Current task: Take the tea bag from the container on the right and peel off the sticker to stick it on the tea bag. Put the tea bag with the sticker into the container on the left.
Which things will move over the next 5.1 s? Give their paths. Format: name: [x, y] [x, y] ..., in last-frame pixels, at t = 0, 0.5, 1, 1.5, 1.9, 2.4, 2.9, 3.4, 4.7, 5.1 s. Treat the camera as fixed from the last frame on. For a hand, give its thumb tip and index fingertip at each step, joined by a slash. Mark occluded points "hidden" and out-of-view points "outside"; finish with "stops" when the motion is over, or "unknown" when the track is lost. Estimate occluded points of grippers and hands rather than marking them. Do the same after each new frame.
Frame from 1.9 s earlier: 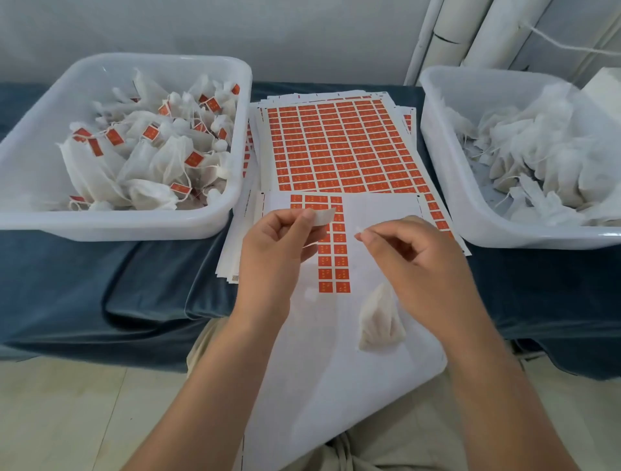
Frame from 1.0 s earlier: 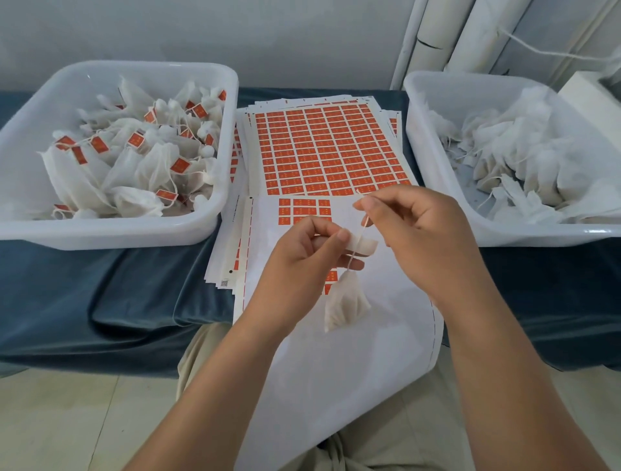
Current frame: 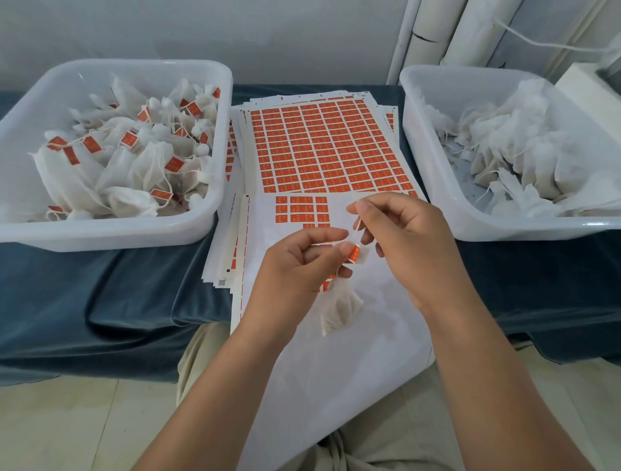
white tea bag: [341, 308] [337, 313] [325, 303] [326, 304] [268, 268] [189, 227] [125, 193] [72, 166] stops
white tea bag: hidden hidden hidden hidden hidden hidden hidden hidden [331, 258] [324, 268]
small orange sticker: [354, 253] [359, 263] [336, 241] [342, 244] [274, 175] [181, 161] [107, 149] [46, 139] stops
left hand: [346, 239]/[348, 233] [351, 248]/[357, 249] [331, 235]/[338, 233] [336, 239]/[345, 237] [258, 169]/[272, 180] [106, 96]/[110, 116] [108, 62]/[124, 76] [359, 220]/[349, 241] [326, 225]/[337, 225] [351, 246]/[355, 247]
right hand: [364, 200]/[351, 206] [357, 203]/[345, 212] [343, 235]/[340, 241] [350, 241]/[346, 250] [340, 246]/[322, 259] [325, 256]/[319, 269] [436, 166]/[424, 168] [423, 168]/[422, 180] [364, 230]/[343, 233] [360, 229]/[363, 263]

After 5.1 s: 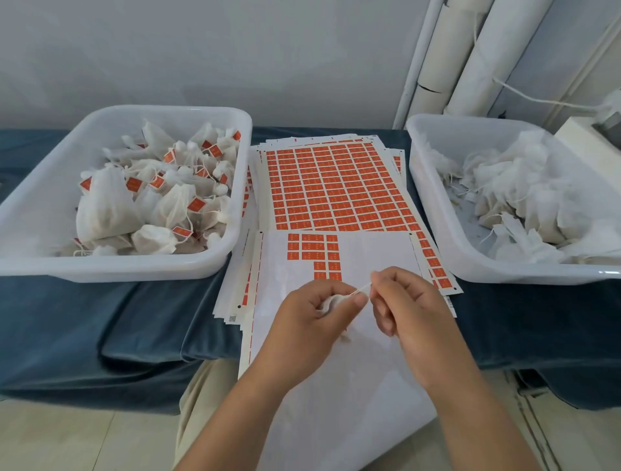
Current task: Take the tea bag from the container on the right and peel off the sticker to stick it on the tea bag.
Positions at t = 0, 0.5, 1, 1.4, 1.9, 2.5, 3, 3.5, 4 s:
white tea bag: [335, 311] [331, 323] [377, 331] [369, 344] [347, 338] [370, 333] [388, 330] [370, 335] [371, 343]
partly used sticker sheet: [344, 354] [344, 354] [344, 354] [342, 350] [342, 352] [345, 363] [344, 359] [344, 368] [344, 368]
small orange sticker: hidden hidden hidden hidden [309, 257] [324, 273] [381, 252] [358, 263] [327, 248]
left hand: [362, 290]/[365, 291] [359, 303]/[361, 325] [288, 246]/[288, 243] [296, 252]/[266, 238] [288, 248]/[295, 244] [297, 258]/[306, 270] [285, 264]/[260, 231] [349, 250]/[352, 257] [327, 240]/[328, 249]
right hand: [371, 273]/[373, 307] [392, 259]/[378, 279] [408, 255]/[409, 276] [376, 261]/[372, 279] [325, 249]/[318, 257] [321, 274]/[326, 292] [397, 256]/[380, 269] [370, 259]/[356, 278] [399, 284]/[414, 315]

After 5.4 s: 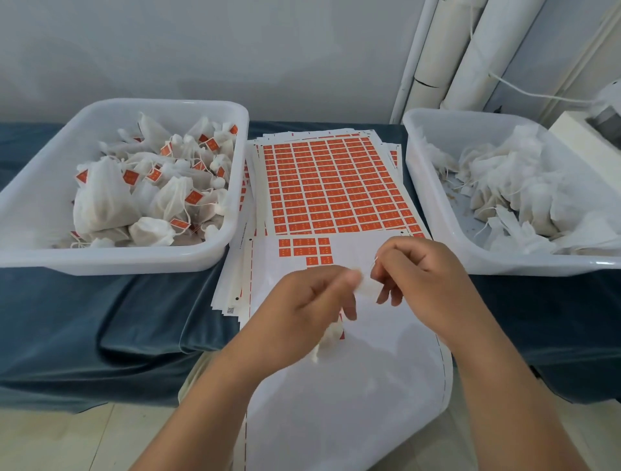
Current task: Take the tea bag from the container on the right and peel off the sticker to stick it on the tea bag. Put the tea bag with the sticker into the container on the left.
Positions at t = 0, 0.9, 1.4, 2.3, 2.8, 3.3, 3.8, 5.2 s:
white tea bag: [328, 340] [329, 351] [326, 355] [322, 346] [323, 347] [317, 327] [123, 189] [136, 190]
small orange sticker: [368, 287] [352, 295] [354, 305] [341, 284] [337, 272] [333, 260] [119, 74] [86, 179]
left hand: [358, 265]/[360, 311] [347, 284]/[358, 297] [358, 303]/[357, 306] [335, 272]/[342, 273] [326, 275]/[333, 278] [322, 255]/[327, 261] [115, 70]/[132, 95] [299, 234]/[302, 237]
right hand: [381, 252]/[372, 277] [371, 262]/[361, 287] [369, 265]/[360, 289] [349, 269]/[336, 266] [341, 277]/[328, 282] [371, 269]/[333, 269] [334, 268]/[312, 288] [531, 201]/[540, 166]

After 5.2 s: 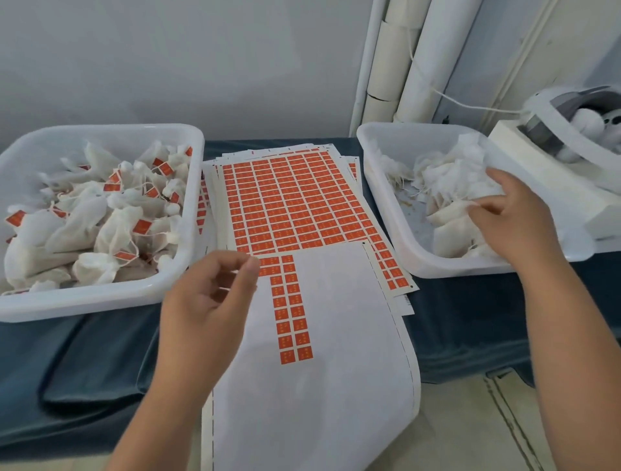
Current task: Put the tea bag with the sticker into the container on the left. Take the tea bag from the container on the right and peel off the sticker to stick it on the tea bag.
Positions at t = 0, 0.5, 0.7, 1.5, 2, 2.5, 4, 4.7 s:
white tea bag: [454, 229] [438, 235] [446, 223] [302, 310] [281, 330] [288, 346] [338, 344] hidden
partly used sticker sheet: [310, 367] [310, 367] [310, 367] [310, 367] [310, 367] [310, 367] [303, 355] [306, 353]
small orange sticker: hidden hidden hidden [231, 279] [231, 279] [231, 279] [231, 279] [244, 280]
left hand: [250, 261]/[255, 262] [287, 293]/[290, 300] [290, 299]/[293, 311] [323, 309]/[324, 277] [274, 302]/[303, 302] [307, 319]/[313, 329] [249, 267]/[233, 262] [249, 278]/[260, 270]
right hand: [475, 206]/[480, 174] [443, 209]/[443, 208] [461, 194]/[456, 204] [323, 286]/[303, 286] [302, 314]/[294, 298] [318, 311]/[319, 334] [341, 271]/[338, 287] [253, 275]/[256, 276]

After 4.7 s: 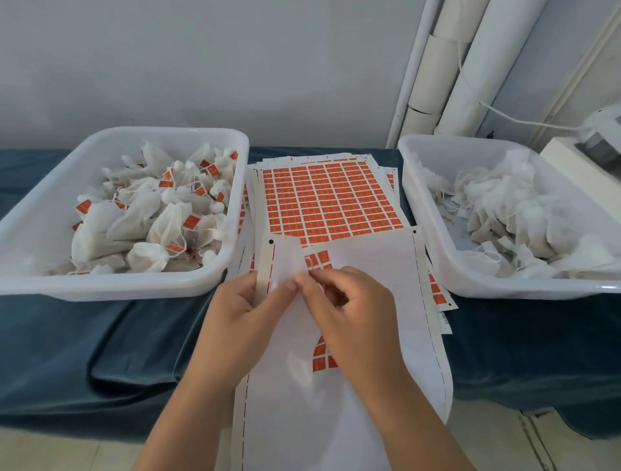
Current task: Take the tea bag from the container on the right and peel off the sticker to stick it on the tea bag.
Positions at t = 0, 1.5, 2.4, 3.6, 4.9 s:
white tea bag: hidden [356, 358] [337, 360] hidden hidden
partly used sticker sheet: [344, 359] [340, 372] stops
small orange sticker: [300, 277] [337, 291] [345, 306] [348, 319] [330, 299]
left hand: [292, 278]/[302, 272] [320, 281]/[333, 289] [331, 288]/[336, 299] [336, 296]/[347, 305] [319, 283]/[329, 306]
right hand: [296, 275]/[298, 277] [376, 288]/[349, 292] [352, 276]/[351, 243] [349, 291]/[349, 273] [364, 265]/[381, 235]

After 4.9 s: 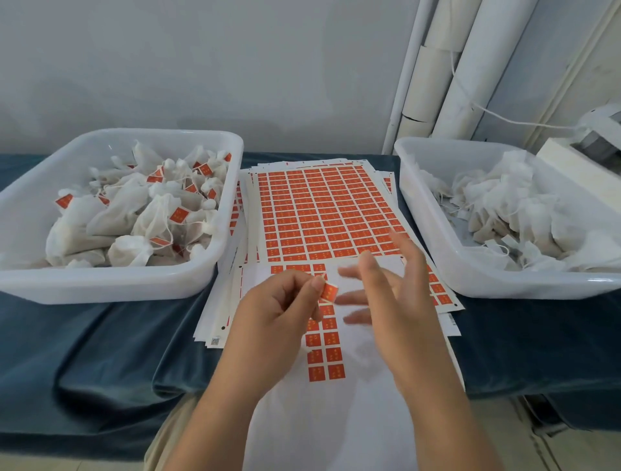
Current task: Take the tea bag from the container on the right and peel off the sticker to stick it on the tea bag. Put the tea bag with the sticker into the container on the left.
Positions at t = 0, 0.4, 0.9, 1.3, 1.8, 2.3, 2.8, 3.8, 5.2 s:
white tea bag: hidden hidden hidden [285, 337] [187, 262] [99, 194] stops
white tea bag: hidden hidden hidden hidden hidden hidden [487, 235] [340, 362] [388, 408]
small orange sticker: [329, 291] [332, 287] [330, 293] [308, 264] [203, 219] [113, 180] stops
left hand: [316, 276]/[328, 301] [316, 277]/[334, 287] [325, 282]/[331, 292] [301, 254]/[304, 266] [133, 134]/[141, 143] [341, 273]/[340, 270] [325, 268]/[326, 271] [361, 341]/[359, 362] [296, 267]/[271, 238]
right hand: [365, 249]/[383, 221] [333, 292]/[326, 297] [333, 290]/[330, 308] [367, 265]/[325, 284] [345, 276]/[327, 291] [375, 246]/[361, 268] [508, 218]/[511, 235] [391, 312]/[377, 337] [382, 297]/[377, 323]

